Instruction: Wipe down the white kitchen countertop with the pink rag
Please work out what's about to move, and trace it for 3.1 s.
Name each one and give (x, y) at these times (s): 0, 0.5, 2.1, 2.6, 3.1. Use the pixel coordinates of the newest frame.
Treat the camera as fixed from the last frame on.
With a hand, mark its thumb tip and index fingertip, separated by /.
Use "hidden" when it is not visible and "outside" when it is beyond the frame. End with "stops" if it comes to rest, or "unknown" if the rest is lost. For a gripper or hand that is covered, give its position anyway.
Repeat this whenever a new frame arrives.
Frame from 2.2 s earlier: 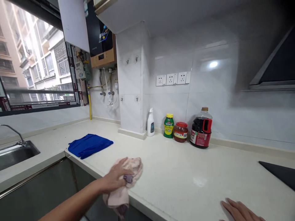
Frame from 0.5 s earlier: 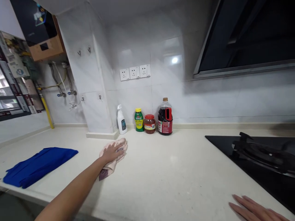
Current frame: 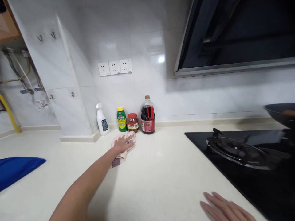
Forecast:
pink rag with purple band: (123, 149) (171, 150) (140, 155) (78, 178) (155, 184)
left hand: (134, 144)/(131, 138) (188, 150)/(181, 142) (145, 151)/(140, 142) (87, 166)/(82, 158) (171, 184)/(161, 164)

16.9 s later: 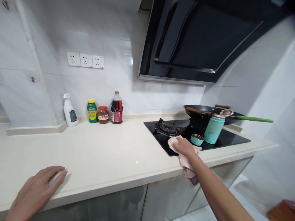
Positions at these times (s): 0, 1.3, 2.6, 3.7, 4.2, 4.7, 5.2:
pink rag with purple band: (185, 157) (195, 173) (96, 194) outside outside outside outside
left hand: (63, 174)/(64, 172) (61, 175)/(63, 173) (53, 175)/(57, 175) outside/(109, 210) outside/(94, 218) outside outside
right hand: (171, 138)/(175, 140) (191, 162)/(190, 160) (101, 200)/(94, 191) outside/(117, 212) outside (116, 207)/(114, 211) outside

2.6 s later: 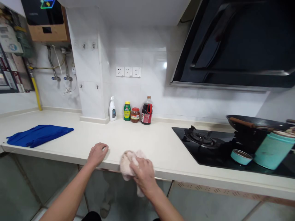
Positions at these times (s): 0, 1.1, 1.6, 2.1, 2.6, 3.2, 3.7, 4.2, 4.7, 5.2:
pink rag with purple band: (131, 168) (143, 192) (134, 202) (133, 196) (139, 201) (120, 215) (134, 211) (141, 178) (143, 167) (131, 186)
left hand: (106, 147)/(108, 149) (140, 196)/(140, 181) (125, 185)/(131, 180) (126, 181)/(129, 181) (130, 202)/(131, 195) (113, 191)/(118, 191) (121, 210)/(124, 189) (129, 150)/(129, 147) (144, 167)/(145, 155) (133, 153)/(132, 158)
right hand: (134, 174)/(130, 165) (143, 198)/(146, 186) (145, 191)/(146, 195) (148, 177)/(145, 182) (128, 198)/(125, 194) (137, 200)/(133, 202) (145, 194)/(146, 197) (154, 150)/(159, 156) (145, 148)/(148, 141) (138, 191)/(133, 174)

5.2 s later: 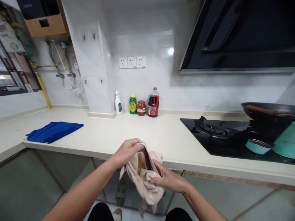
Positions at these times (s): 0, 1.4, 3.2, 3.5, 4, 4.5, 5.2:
pink rag with purple band: (145, 177) (142, 156) (143, 142) (144, 148) (141, 149) (157, 147) (125, 150)
left hand: (145, 147)/(145, 151) (121, 144)/(119, 139) (123, 115)/(120, 117) (113, 149)/(111, 152) (106, 142)/(106, 147) (105, 137)/(104, 142) (106, 138)/(106, 142)
right hand: (152, 182)/(145, 166) (168, 150)/(169, 148) (166, 117)/(165, 120) (182, 155)/(182, 159) (159, 143)/(161, 145) (174, 132)/(177, 137) (116, 158)/(113, 147)

